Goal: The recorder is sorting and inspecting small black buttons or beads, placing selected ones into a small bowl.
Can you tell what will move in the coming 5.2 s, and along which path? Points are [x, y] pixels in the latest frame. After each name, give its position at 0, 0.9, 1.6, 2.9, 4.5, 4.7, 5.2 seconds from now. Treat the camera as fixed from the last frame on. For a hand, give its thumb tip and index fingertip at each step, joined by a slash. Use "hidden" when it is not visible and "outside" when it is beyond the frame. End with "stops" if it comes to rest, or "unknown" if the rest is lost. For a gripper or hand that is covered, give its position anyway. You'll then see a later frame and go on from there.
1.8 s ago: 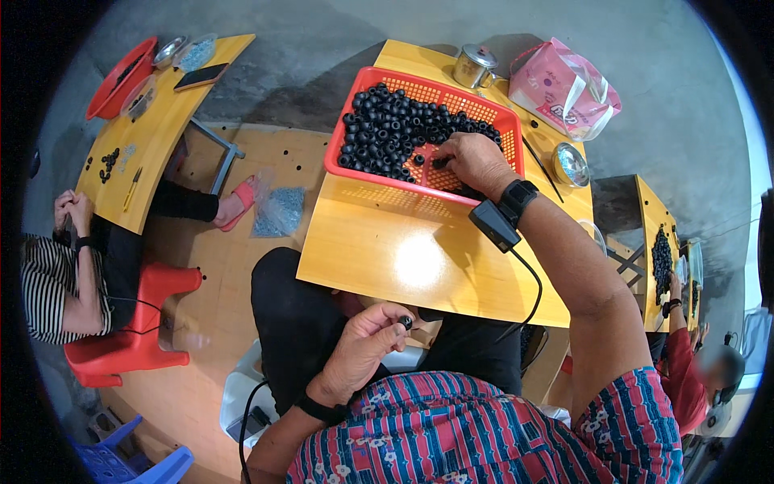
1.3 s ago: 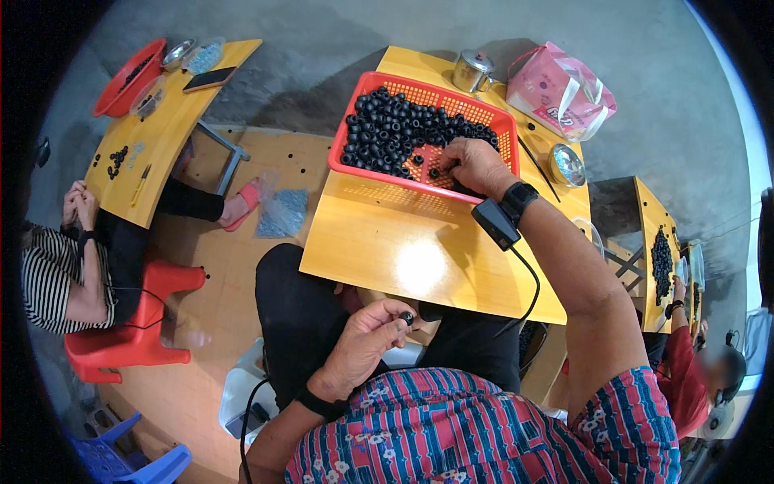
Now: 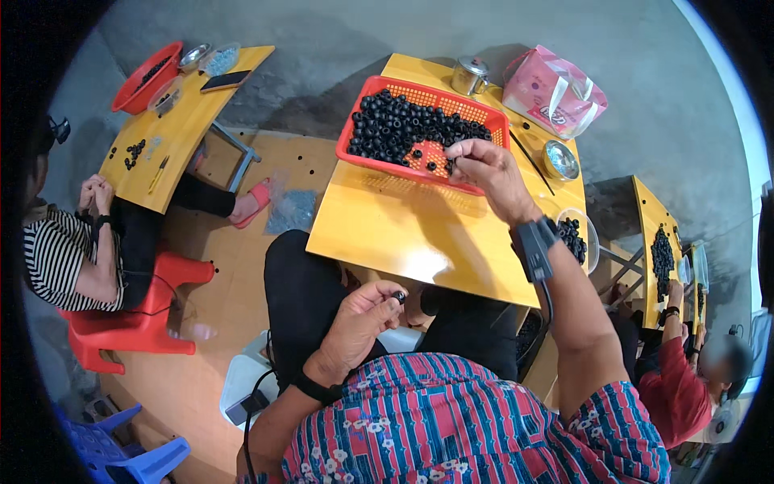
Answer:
round black hollow bead: [399, 298] [410, 327] [407, 324] [400, 310] stops
small black plastic insert: [450, 163] [433, 322] [419, 319] [411, 310] [409, 318] [409, 316] [410, 311]
left hand: [395, 302]/[400, 295] [403, 331]/[410, 319] [398, 330]/[410, 318] [396, 316]/[398, 307] [397, 323]/[401, 311] [401, 326]/[404, 313] [394, 318]/[398, 306]
right hand: [460, 163]/[452, 156] [440, 329]/[431, 313] [426, 325]/[420, 309] [416, 316]/[409, 300] [416, 318]/[392, 297] [416, 314]/[392, 293] [417, 306]/[394, 292]

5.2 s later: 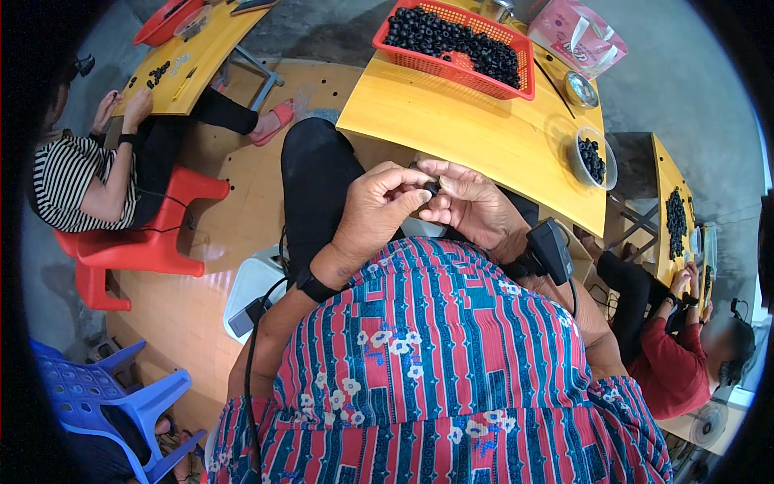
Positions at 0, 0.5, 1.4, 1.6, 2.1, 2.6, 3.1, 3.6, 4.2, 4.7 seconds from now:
round black hollow bead: [431, 188] [428, 189] [425, 191] [427, 193] [423, 197] [422, 199] [447, 178] [598, 152] hidden hidden
left hand: [421, 194]/[425, 181] [422, 197]/[425, 186] [421, 197]/[425, 178] [429, 196]/[429, 173] [430, 201]/[431, 192] [431, 201]/[427, 199] [418, 188]/[429, 188] [412, 209]/[418, 205] [415, 209]/[425, 199] [437, 189]/[448, 183]
right hand: [446, 176]/[422, 166] [442, 179]/[429, 191] [435, 187]/[429, 200] [428, 194]/[418, 201] [427, 203]/[419, 204] [427, 202]/[418, 205] [465, 173]/[439, 180] [593, 156]/[596, 147] [538, 108]/[535, 100] [468, 85]/[458, 75]

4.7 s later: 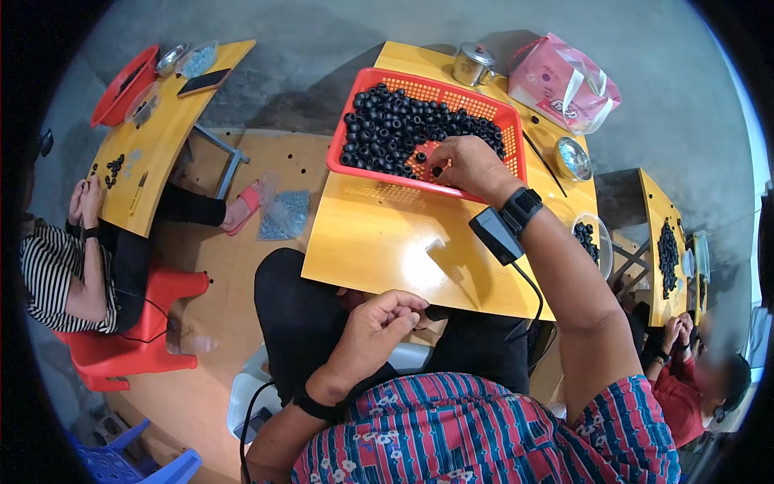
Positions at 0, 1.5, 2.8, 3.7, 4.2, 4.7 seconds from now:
round black hollow bead: [437, 171] [421, 313] [412, 317] [398, 294] stops
left hand: [415, 315]/[425, 306] [404, 312]/[407, 299] [410, 315]/[413, 309] [396, 298]/[398, 293] stops
right hand: [444, 179]/[434, 168] [431, 314]/[419, 296] [421, 315]/[403, 307] [459, 203]/[454, 194] [454, 167]/[444, 156] [449, 188]/[439, 180]

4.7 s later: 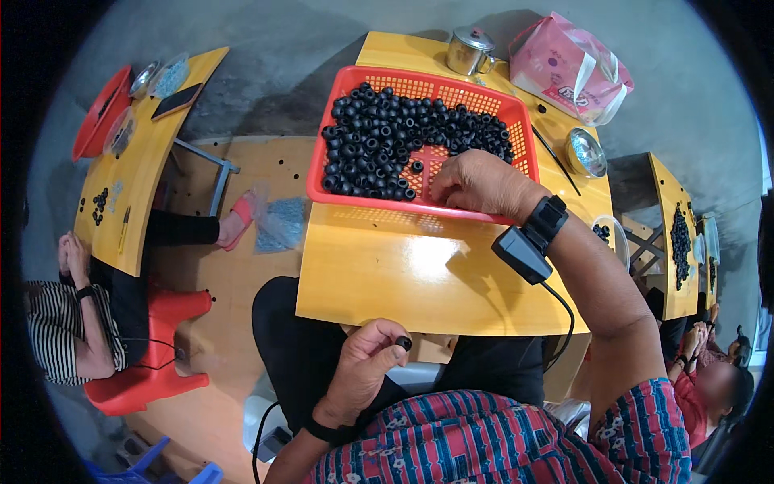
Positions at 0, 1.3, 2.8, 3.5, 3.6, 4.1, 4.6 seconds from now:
round black hollow bead: [404, 342] [422, 366] [417, 429] [388, 419] [385, 417] [394, 415] [425, 370]
small black plastic insert: hidden [470, 288] [449, 423] hidden hidden hidden [473, 345]
left hand: [402, 347]/[402, 340] [420, 372]/[423, 362] [403, 437]/[420, 420] [380, 425]/[389, 412] [379, 423]/[388, 410] [387, 420]/[394, 406] [413, 379]/[422, 367]
right hand: [451, 206]/[439, 198] [482, 296]/[460, 274] [463, 419]/[443, 415] [534, 226]/[537, 228] [531, 222]/[535, 222] [521, 235]/[530, 230] [475, 334]/[472, 333]

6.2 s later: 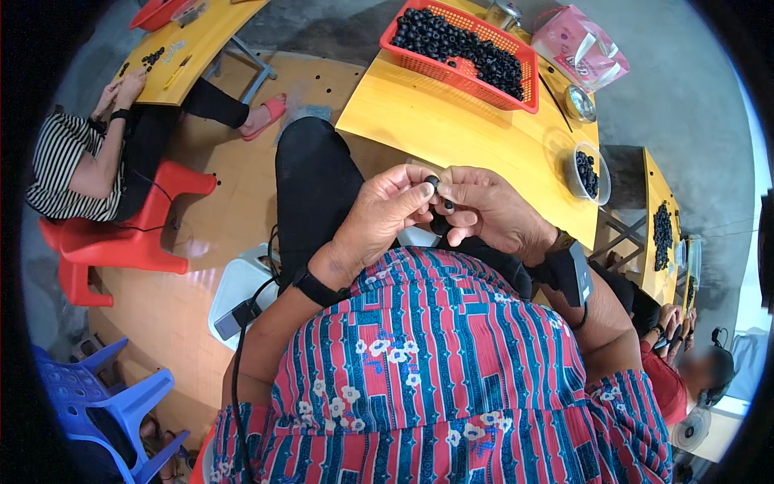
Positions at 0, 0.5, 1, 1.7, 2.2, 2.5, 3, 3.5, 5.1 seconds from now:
small black plastic insert: [449, 204] [450, 203] [448, 203] [453, 187] [444, 183] [446, 181] [447, 179] [444, 180] [441, 182]
right hand: [442, 184]/[437, 198] [451, 180]/[443, 195] [447, 181]/[440, 188] [463, 170]/[452, 175] [457, 179]/[450, 169] [457, 183]/[455, 169] [455, 184]/[458, 168] [451, 185]/[454, 170] [448, 187]/[448, 177]

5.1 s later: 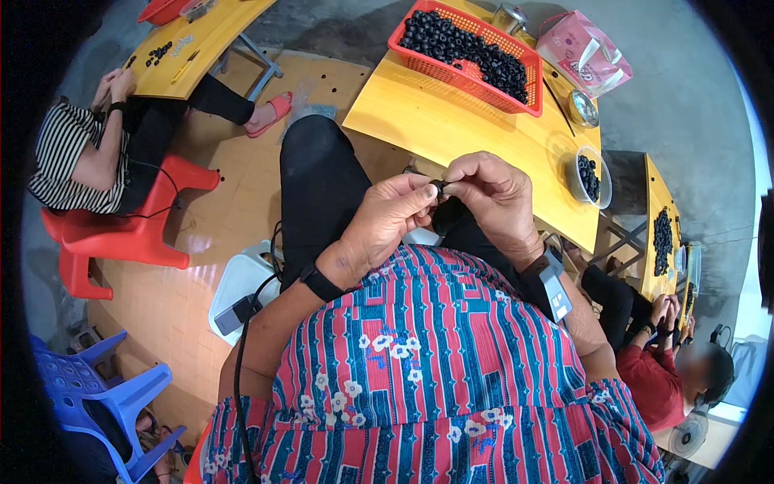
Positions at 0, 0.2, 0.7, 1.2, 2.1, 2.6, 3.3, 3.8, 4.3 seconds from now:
left hand: [429, 187]/[436, 190] [426, 185]/[433, 188] [418, 179]/[424, 183] [420, 180]/[426, 184] [426, 189]/[432, 190] [423, 185]/[428, 189] [418, 179]/[428, 182] [416, 172]/[422, 176] [420, 178]/[429, 187]
right hand: [451, 189]/[451, 179] [447, 188]/[446, 180] [448, 184]/[444, 173] [447, 186]/[444, 170] [447, 189]/[438, 181] [441, 196]/[436, 180] [437, 188]/[434, 167] [430, 186]/[433, 157] [435, 195]/[433, 165]

